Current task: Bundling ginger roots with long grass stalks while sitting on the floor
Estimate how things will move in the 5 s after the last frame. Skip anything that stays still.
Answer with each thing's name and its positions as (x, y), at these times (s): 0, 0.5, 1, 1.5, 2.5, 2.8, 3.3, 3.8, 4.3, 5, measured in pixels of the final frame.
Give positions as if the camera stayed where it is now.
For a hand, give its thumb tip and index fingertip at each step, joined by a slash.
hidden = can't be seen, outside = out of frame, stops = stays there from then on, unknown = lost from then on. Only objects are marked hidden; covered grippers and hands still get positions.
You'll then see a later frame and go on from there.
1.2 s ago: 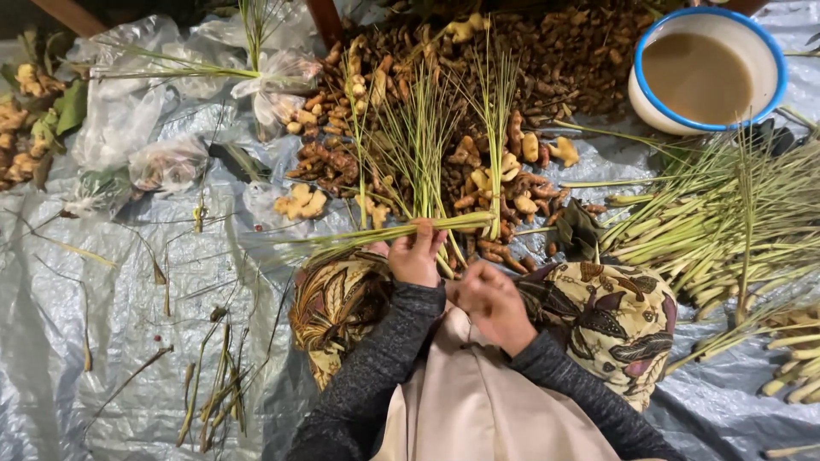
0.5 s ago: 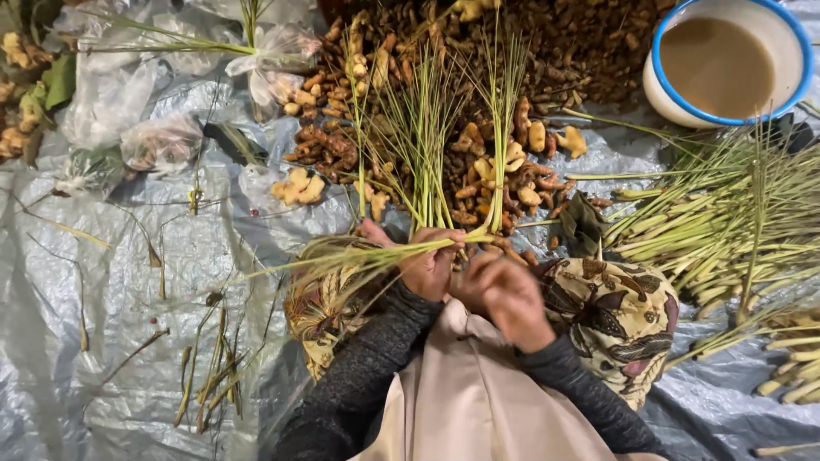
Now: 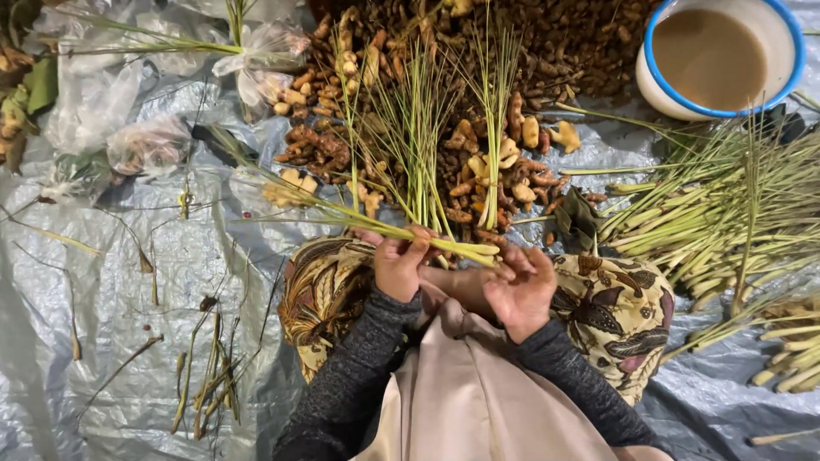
bundle of green lemongrass stalks: (374, 225) (375, 235) (420, 178) (428, 170) (500, 122) (473, 113) (471, 139) stops
left hand: (426, 236)/(425, 239) (455, 237)/(459, 244) (485, 267)/(474, 252) (481, 248)/(472, 250) (460, 181)/(462, 173) (466, 184)/(467, 177) (464, 203)/(458, 198) (456, 197)/(453, 193) (458, 195)/(451, 193) (455, 187)/(447, 190)
right hand: (534, 249)/(520, 261) (517, 261)/(494, 235) (469, 273)/(469, 267) (462, 269)/(462, 260) (509, 200)/(512, 201) (481, 195)/(500, 181) (506, 156)/(516, 159) (505, 58)/(506, 61) (501, 54)/(506, 52) (520, 65)/(524, 61)

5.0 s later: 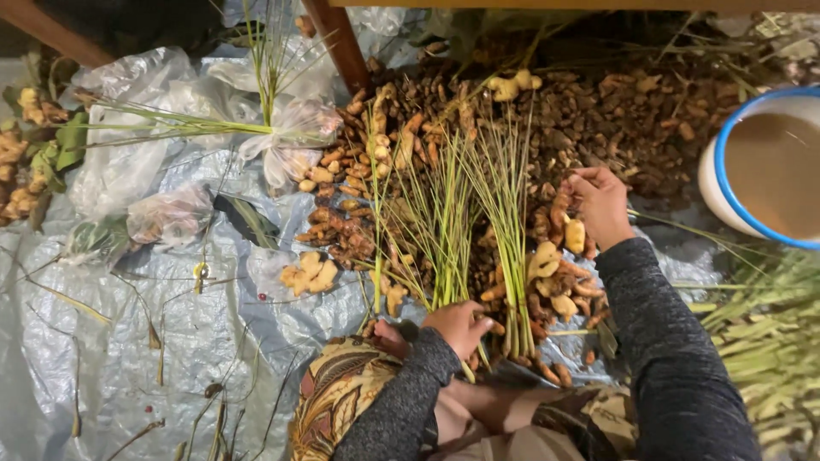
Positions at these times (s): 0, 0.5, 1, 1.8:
left hand: (491, 325)/(480, 316) (498, 322)/(489, 301) (484, 326)/(484, 326) (457, 328)/(447, 320)
right hand: (571, 179)/(576, 173) (547, 295)/(544, 278) (535, 355)/(536, 343) (479, 348)/(486, 331)

